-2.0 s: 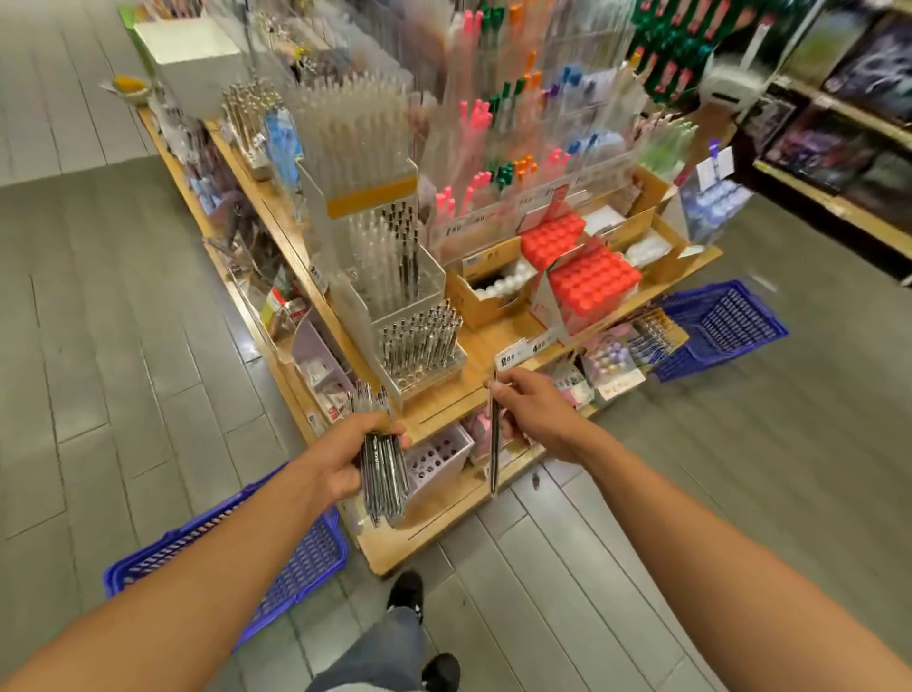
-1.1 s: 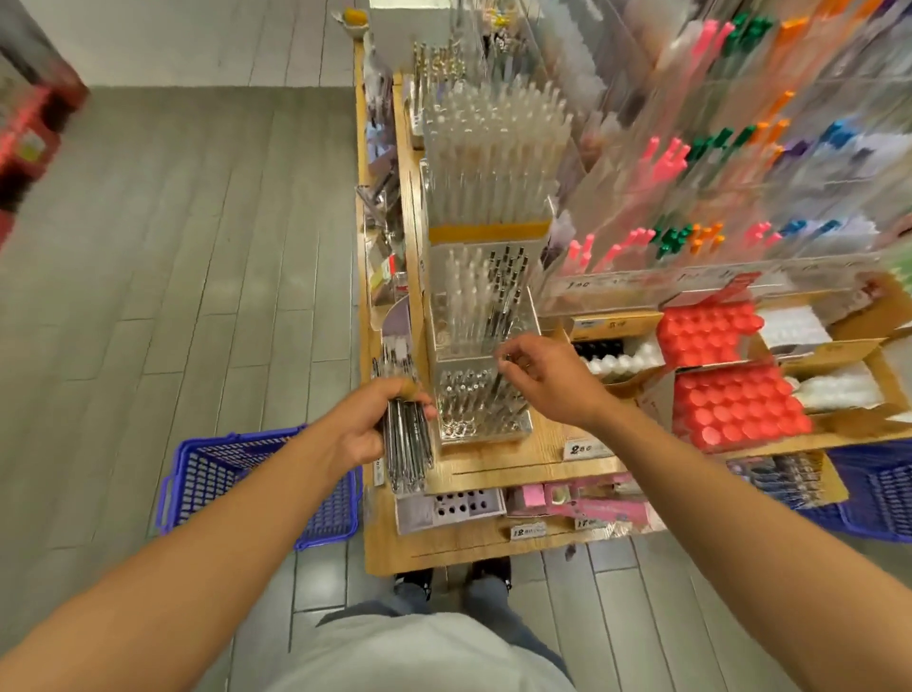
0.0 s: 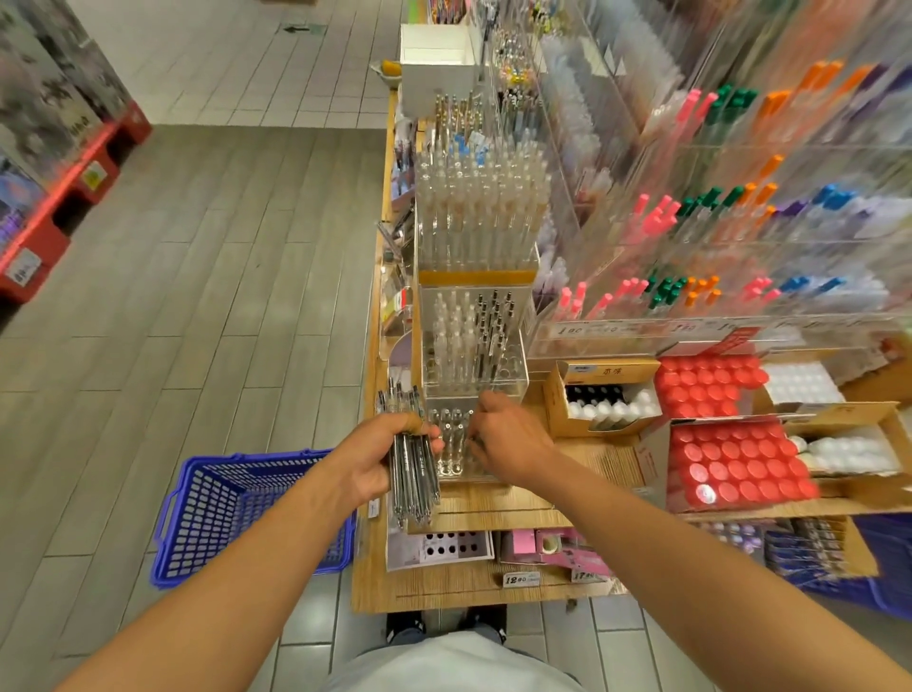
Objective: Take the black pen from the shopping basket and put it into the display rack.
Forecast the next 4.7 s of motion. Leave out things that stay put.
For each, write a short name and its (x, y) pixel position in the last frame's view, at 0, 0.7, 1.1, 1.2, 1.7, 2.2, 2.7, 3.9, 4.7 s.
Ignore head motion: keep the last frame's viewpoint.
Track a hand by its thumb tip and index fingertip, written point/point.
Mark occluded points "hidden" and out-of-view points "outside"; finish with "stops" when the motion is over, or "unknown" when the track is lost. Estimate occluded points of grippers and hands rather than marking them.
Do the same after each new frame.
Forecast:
bunch of black pens: (410, 461) (407, 467) (412, 478) (411, 479) (390, 485) (389, 489) (392, 492) (385, 496) (377, 493)
black pen: hidden hidden hidden hidden (461, 414) (458, 444) hidden hidden hidden
left hand: (435, 433)/(437, 427) (432, 440)/(441, 430) (439, 457)/(444, 450) (439, 456)/(445, 452) (414, 454)/(415, 450) (410, 452)/(412, 452) (426, 462)/(426, 460) (415, 458)/(420, 457) (396, 461)/(400, 460)
right hand: (472, 436)/(472, 433) (419, 406)/(424, 420) (422, 402)/(429, 416) (431, 405)/(434, 417) (468, 394)/(471, 390) (461, 435)/(459, 428) (423, 426)/(425, 426) (455, 391)/(453, 396) (446, 424)/(450, 427)

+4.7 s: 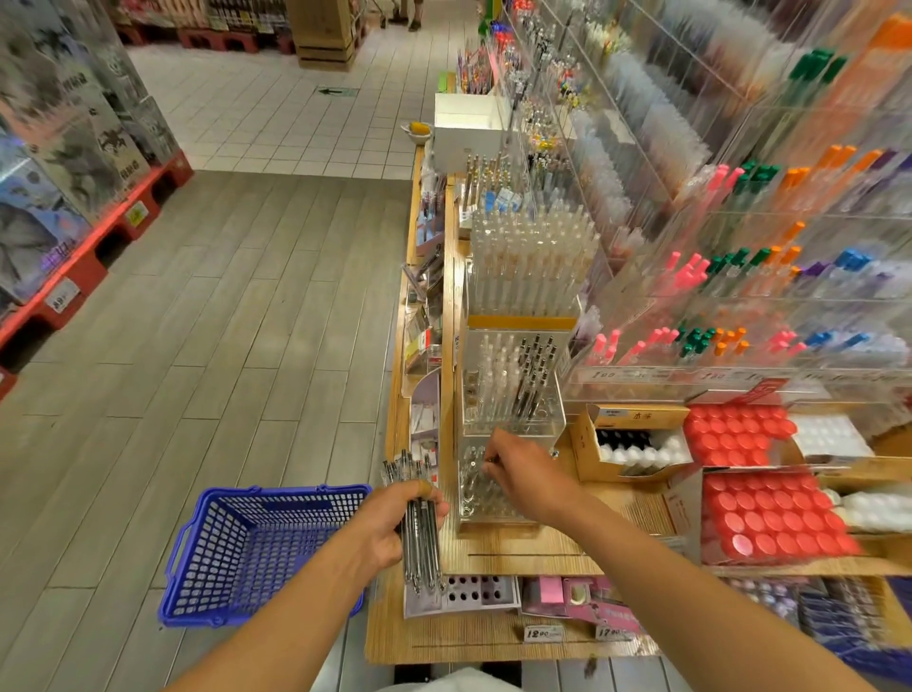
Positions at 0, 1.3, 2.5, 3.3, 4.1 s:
bunch of black pens: (418, 528) (422, 526) (424, 528) (429, 525) (445, 537)
left hand: (437, 496)/(440, 495) (446, 488)/(450, 488) (442, 492)/(450, 495) (458, 498)/(458, 494) (458, 500)/(465, 500)
right hand: (486, 461)/(491, 464) (473, 438)/(475, 433) (467, 460)/(466, 454) (456, 465)/(453, 461) (560, 472)/(561, 472)

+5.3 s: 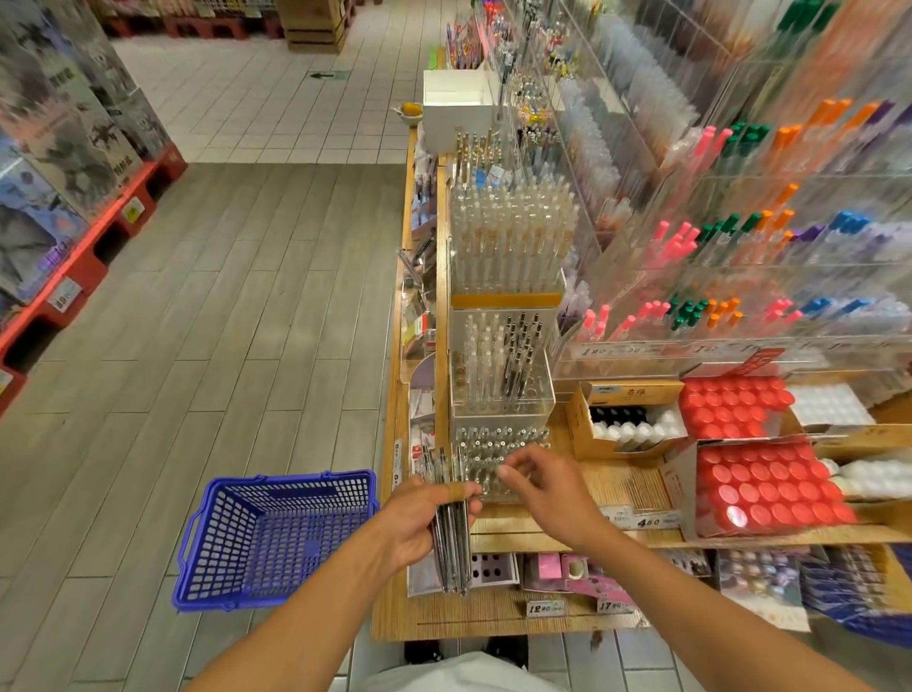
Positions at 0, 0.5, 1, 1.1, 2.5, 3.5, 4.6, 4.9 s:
bunch of black pens: (450, 528) (467, 524) (457, 525) (458, 527) (470, 528) (453, 524) (459, 523) (460, 525)
black pen: hidden (504, 487) (542, 466) (541, 467) hidden hidden hidden hidden
left hand: (479, 495)/(477, 493) (497, 488)/(488, 489) (464, 484)/(476, 489) (465, 485)/(475, 489) (497, 500)/(501, 496) (455, 484)/(465, 485) (486, 486)/(488, 489) (496, 486)/(494, 486)
right hand: (497, 471)/(501, 474) (510, 437)/(509, 438) (539, 460)/(545, 459) (540, 464)/(542, 460) (480, 476)/(485, 480) (540, 455)/(539, 449) (500, 463)/(500, 460) (486, 460)/(489, 471)

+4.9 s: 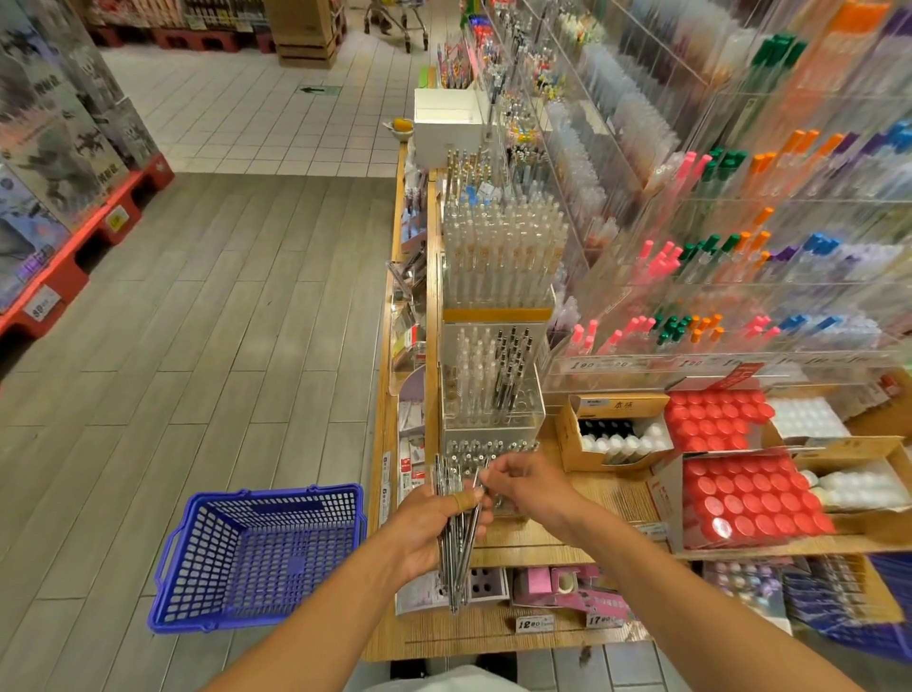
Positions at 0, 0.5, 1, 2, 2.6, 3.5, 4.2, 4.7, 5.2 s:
bunch of black pens: (452, 539) (444, 551) (442, 546) (439, 538) (443, 531) (431, 543) (438, 532) (449, 527) (436, 525)
black pen: (469, 528) (511, 471) (505, 479) hidden hidden hidden hidden hidden hidden
black pen: hidden hidden hidden hidden (459, 521) (497, 478) hidden hidden hidden
left hand: (487, 499)/(485, 499) (451, 507)/(457, 505) (444, 505)/(452, 504) (457, 491)/(459, 492) (475, 485)/(468, 484) (439, 493)/(446, 494) (451, 498)/(460, 497) (468, 493)/(474, 489) (451, 482)/(465, 484)
right hand: (478, 473)/(480, 484) (527, 438)/(528, 435) (512, 473)/(509, 460) (501, 485)/(495, 473) (468, 475)/(466, 480) (500, 471)/(497, 462) (491, 481)/(490, 482) (466, 478)/(470, 474) (482, 456)/(484, 458)

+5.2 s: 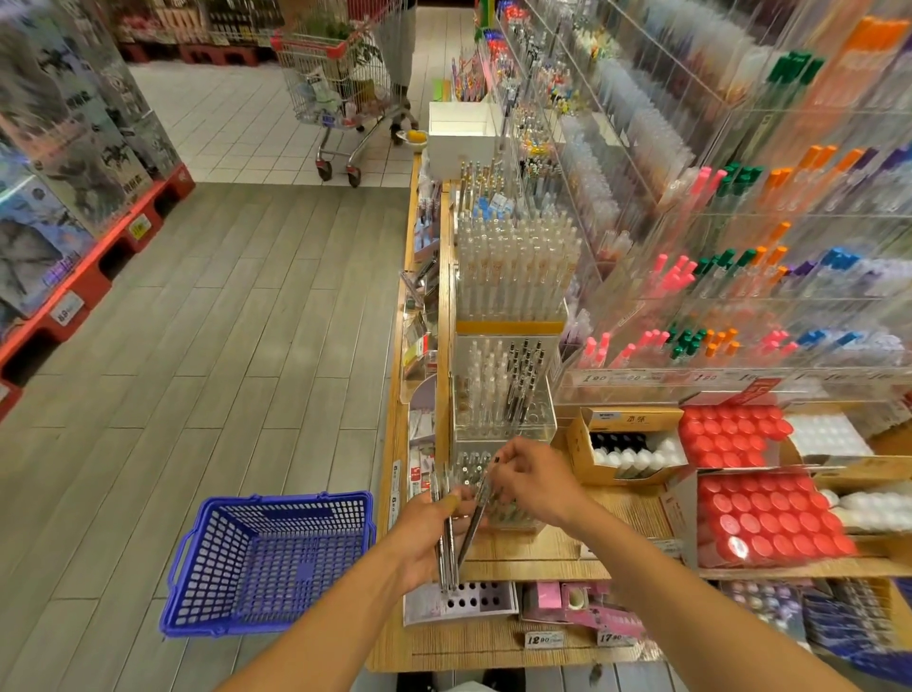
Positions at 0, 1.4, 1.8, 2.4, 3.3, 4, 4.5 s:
bunch of black pens: (446, 537) (434, 541) (435, 538) (435, 540) (419, 541) (423, 538) (419, 531)
black pen: hidden hidden hidden (457, 520) (473, 498) hidden hidden
left hand: (462, 493)/(475, 495) (451, 503)/(450, 504) (457, 494)/(460, 493) (462, 498)/(473, 500) (405, 493)/(438, 504) (409, 492)/(433, 495) (422, 495)/(426, 498)
right hand: (492, 469)/(495, 470) (478, 502)/(487, 491) (470, 476)/(467, 480) (466, 477)/(467, 472) (476, 484)/(474, 481) (469, 494)/(467, 498) (492, 530)/(477, 503)

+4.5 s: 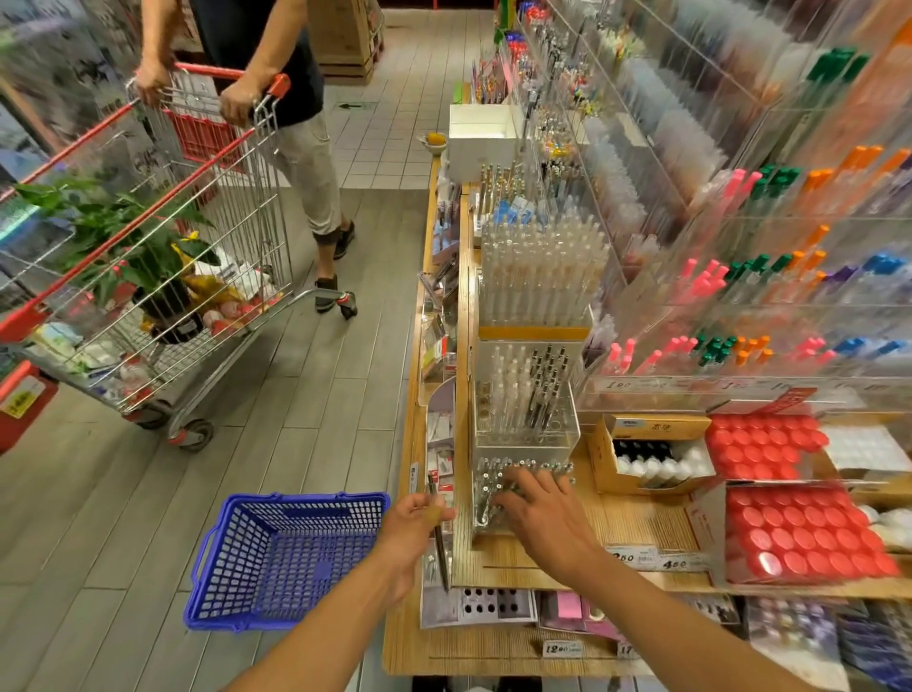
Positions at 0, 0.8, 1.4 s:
bunch of black pens: (439, 537) (457, 506) (465, 513)
left hand: (442, 501)/(445, 503) (474, 513)/(468, 509) (472, 519)/(474, 516)
right hand: (512, 538)/(497, 510) (554, 517)/(555, 504) (566, 520)/(563, 507)

